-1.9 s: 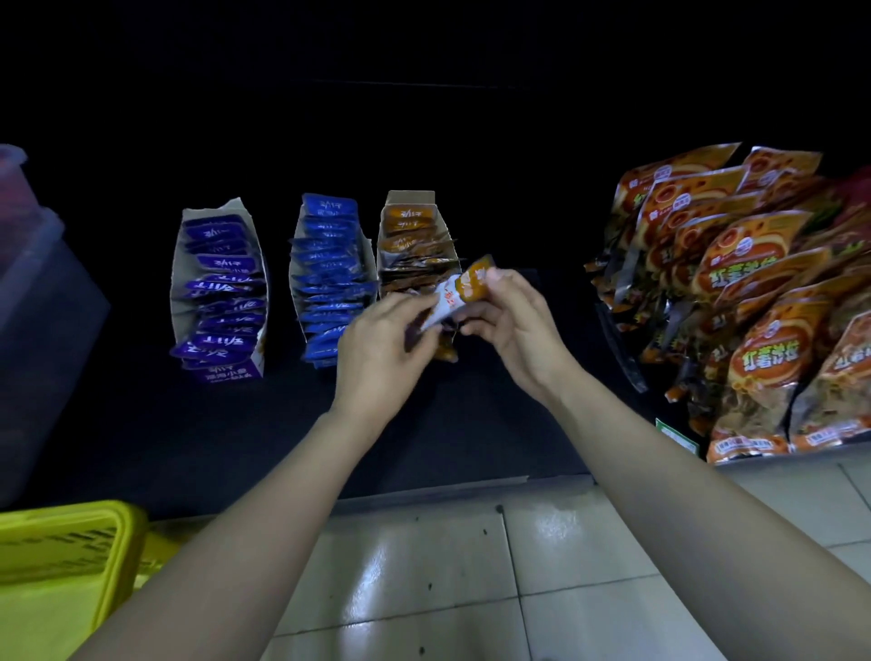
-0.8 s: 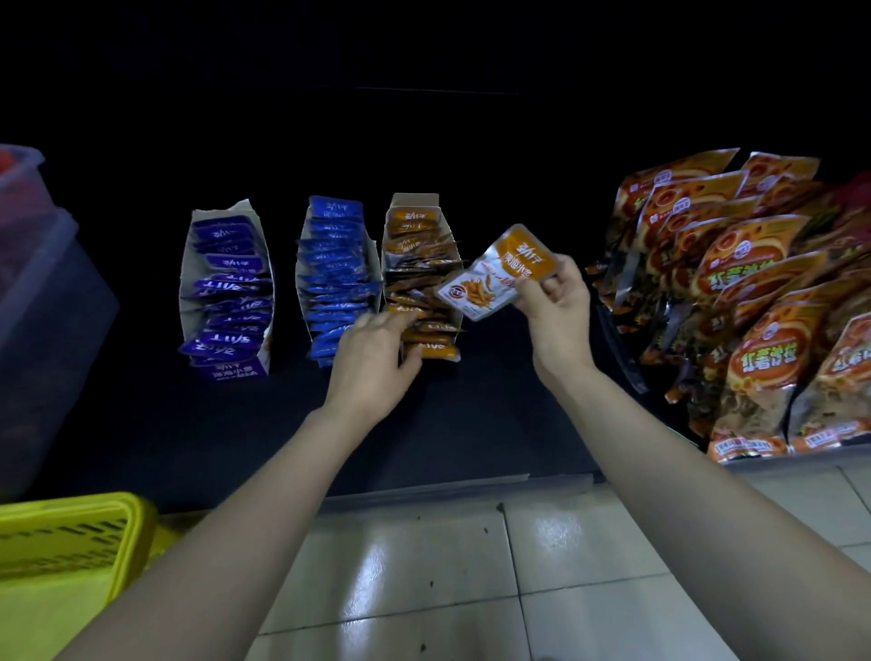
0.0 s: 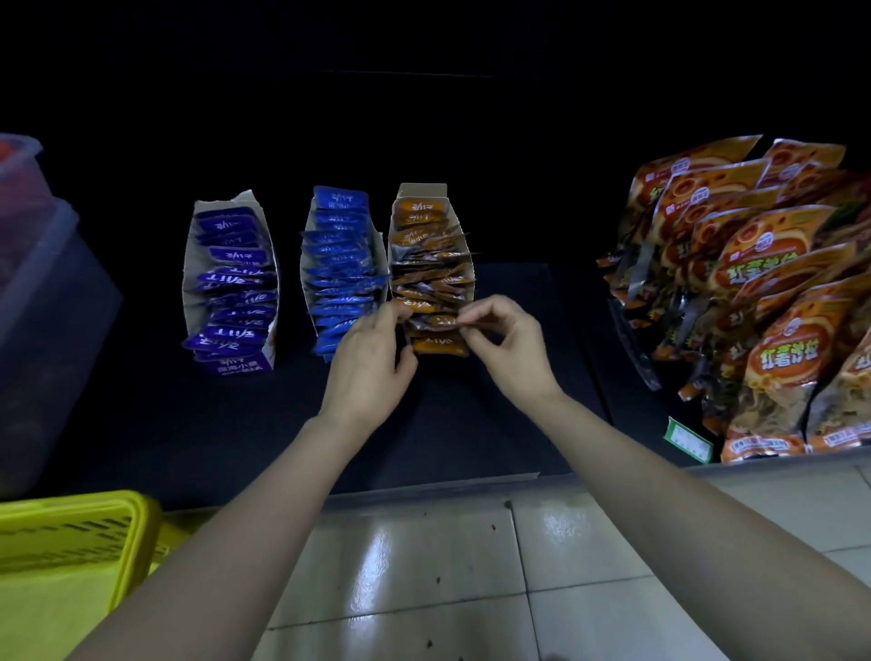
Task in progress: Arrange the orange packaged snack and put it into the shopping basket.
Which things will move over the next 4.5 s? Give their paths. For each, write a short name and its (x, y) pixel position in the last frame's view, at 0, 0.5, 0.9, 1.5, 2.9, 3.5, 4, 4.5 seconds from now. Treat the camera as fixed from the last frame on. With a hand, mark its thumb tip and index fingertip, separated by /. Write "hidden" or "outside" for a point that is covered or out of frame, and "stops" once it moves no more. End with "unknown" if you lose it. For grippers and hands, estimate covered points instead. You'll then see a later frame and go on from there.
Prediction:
orange and white snack packet: hidden hidden (443, 306) (470, 300) (492, 263) (452, 304) (428, 311) hidden
left hand: (406, 346)/(406, 311) (416, 356)/(432, 316) (424, 372)/(439, 318) (459, 348)/(446, 290) (418, 342)/(424, 302) (410, 359)/(420, 320) (402, 350)/(412, 314) (398, 347)/(415, 308)
right hand: (465, 329)/(460, 322) (475, 329)/(464, 307) (473, 308)/(473, 308) (507, 283)/(509, 287) (514, 275)/(523, 259) (476, 305)/(474, 300) (453, 317)/(439, 306) (459, 308)/(451, 259)

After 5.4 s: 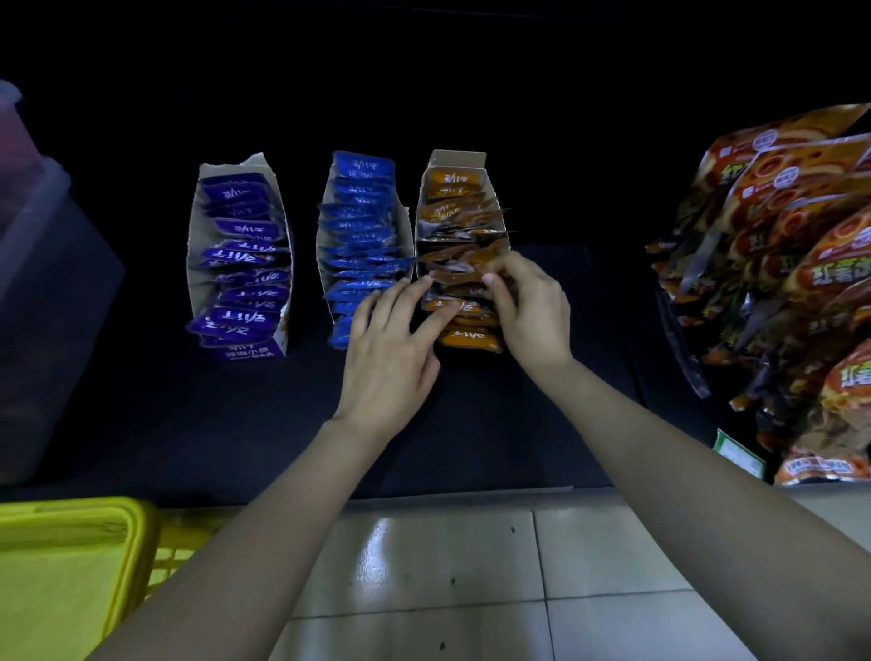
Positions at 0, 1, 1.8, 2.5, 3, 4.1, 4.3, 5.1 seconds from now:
orange and white snack packet: (465, 268) (468, 277) (488, 286) (462, 299) (284, 343) (120, 597) stops
left hand: (423, 344)/(446, 299) (426, 351)/(446, 295) (510, 365)/(477, 269) (465, 315)/(473, 287) (229, 382)/(170, 320) outside (44, 455)/(74, 436) (436, 344)/(452, 299)
right hand: (487, 273)/(487, 275) (498, 291)/(495, 289) (543, 284)/(550, 294) (509, 296)/(506, 280) (263, 338)/(251, 311) (58, 525)/(41, 501) (164, 426)/(140, 427) (502, 313)/(487, 305)

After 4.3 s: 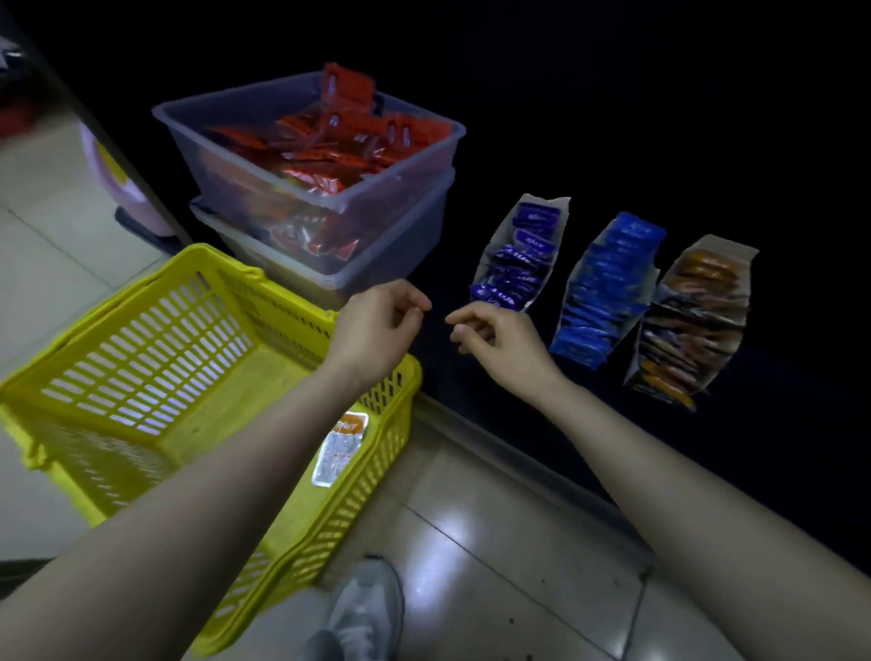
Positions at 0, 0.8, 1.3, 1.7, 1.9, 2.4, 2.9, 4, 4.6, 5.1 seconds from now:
orange and white snack packet: hidden hidden hidden hidden hidden hidden (692, 340) (718, 342) (731, 331) (748, 325)
left hand: (414, 310)/(429, 308) (636, 376)/(666, 350) (652, 368)/(662, 353) (641, 361)/(669, 323) (638, 361)/(663, 334) (637, 366)/(650, 353) (663, 352)/(653, 355) (657, 363)/(665, 337) (695, 334)/(712, 331) (714, 334)/(728, 316)
right hand: (459, 328)/(447, 322) (709, 381)/(697, 368) (692, 372)/(697, 340) (707, 345)/(704, 345) (703, 357)/(699, 342) (690, 366)/(698, 365) (702, 364)/(697, 364) (754, 346)/(753, 349) (774, 331)/(767, 331) (783, 320)/(782, 326)

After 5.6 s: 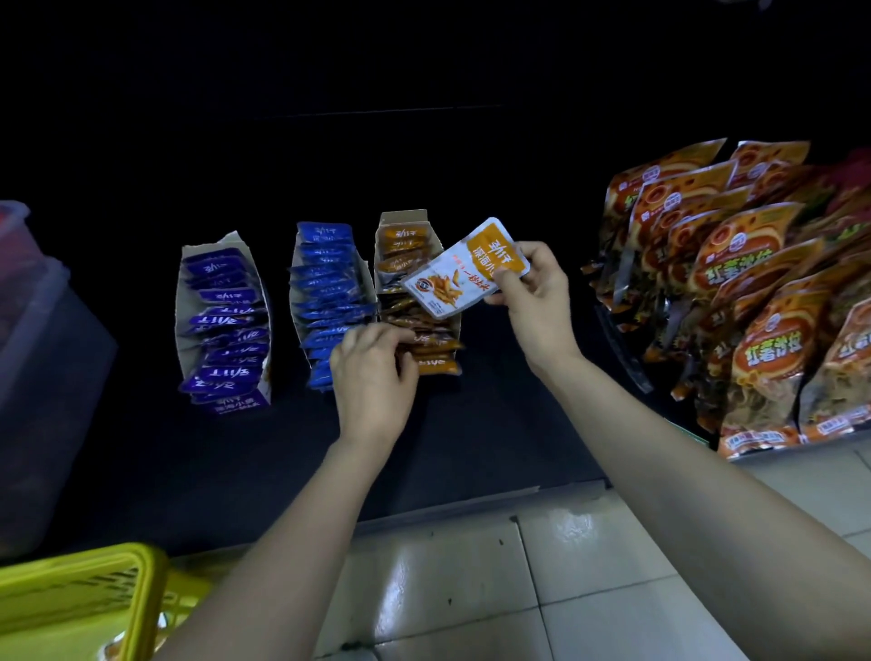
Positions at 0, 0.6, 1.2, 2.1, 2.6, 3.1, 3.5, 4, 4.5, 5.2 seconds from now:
orange and white snack packet: (465, 268) (424, 327) (420, 332) hidden hidden hidden hidden hidden hidden hidden
orange and white snack packet: hidden hidden hidden (435, 316) (454, 282) (443, 310) (441, 317) (470, 271) (438, 305) (423, 318)
left hand: (403, 353)/(408, 335) (402, 365)/(403, 344) (403, 366)/(406, 331) (408, 366)/(408, 334) (464, 349)/(433, 302) (419, 319)/(426, 303) (424, 318)/(427, 309) (433, 342)/(420, 313) (410, 367)/(402, 336) (406, 358)/(398, 316)
right hand: (499, 271)/(501, 265) (453, 324)/(447, 321) (437, 336)/(427, 327) (467, 316)/(468, 315) (482, 286)/(487, 290) (472, 293)/(484, 280) (472, 298)/(475, 291) (494, 276)/(494, 270) (457, 308)/(450, 299) (434, 319)/(431, 318)

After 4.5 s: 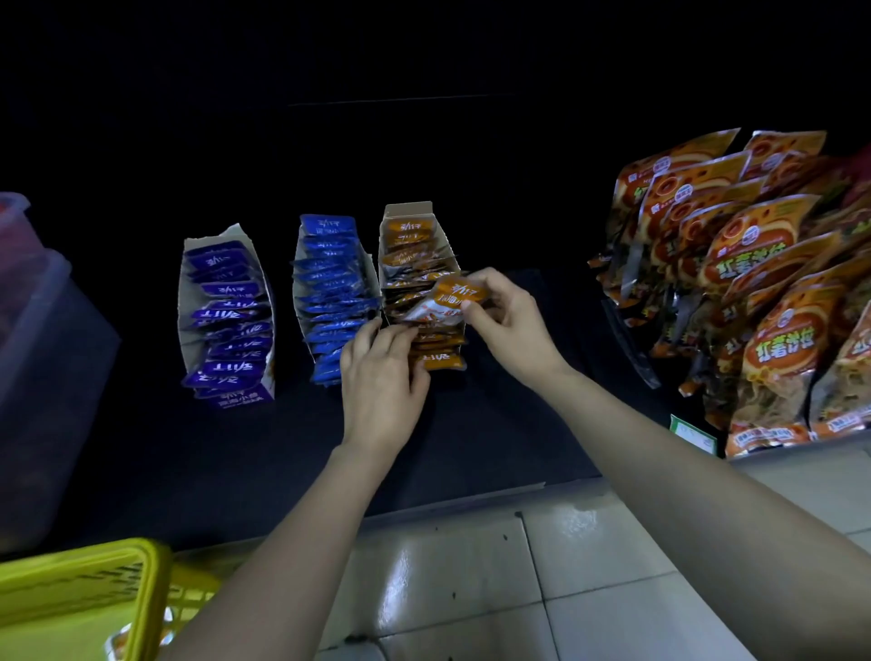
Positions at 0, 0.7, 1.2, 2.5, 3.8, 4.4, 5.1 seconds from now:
orange and white snack packet: (444, 300) (428, 312) hidden hidden hidden hidden hidden
orange and white snack packet: hidden hidden (426, 307) (456, 297) (475, 266) (432, 308) (425, 319)
left hand: (415, 362)/(407, 330) (411, 353)/(403, 310) (418, 357)/(416, 328) (426, 315)/(435, 294) (431, 342)/(428, 313) (414, 361)/(418, 328) (415, 352)/(414, 319)
right hand: (463, 303)/(456, 293) (439, 313)/(436, 312) (430, 318)/(430, 307) (478, 280)/(470, 277) (504, 263)/(509, 259) (453, 306)/(450, 309) (441, 319)/(442, 311)

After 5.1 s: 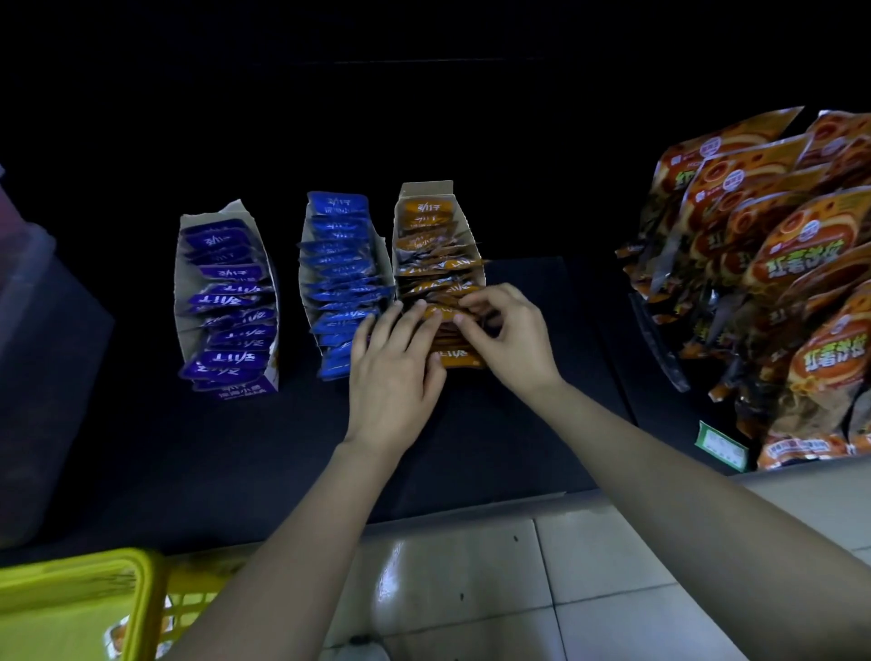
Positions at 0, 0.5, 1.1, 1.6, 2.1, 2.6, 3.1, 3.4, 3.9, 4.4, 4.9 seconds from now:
orange and white snack packet: hidden (449, 296) (487, 281) (494, 293) (476, 313) (496, 269) (460, 287) (449, 295) (452, 303) (450, 310) (450, 310)
left hand: (432, 349)/(430, 312) (432, 349)/(431, 314) (473, 348)/(455, 284) (459, 305)/(472, 293) (441, 308)/(449, 300) (463, 340)/(453, 281) (447, 360)/(433, 315) (447, 359)/(433, 315) (447, 347)/(437, 290) (439, 350)/(430, 317) (440, 351)/(429, 314)
right hand: (460, 313)/(461, 304) (470, 296)/(474, 299) (516, 268)/(517, 276) (540, 249)/(513, 256) (512, 281)/(524, 265) (529, 259)/(531, 257) (485, 282)/(480, 278) (481, 294)/(473, 289) (470, 310)/(454, 297) (467, 303)/(467, 291) (473, 288)/(472, 289)

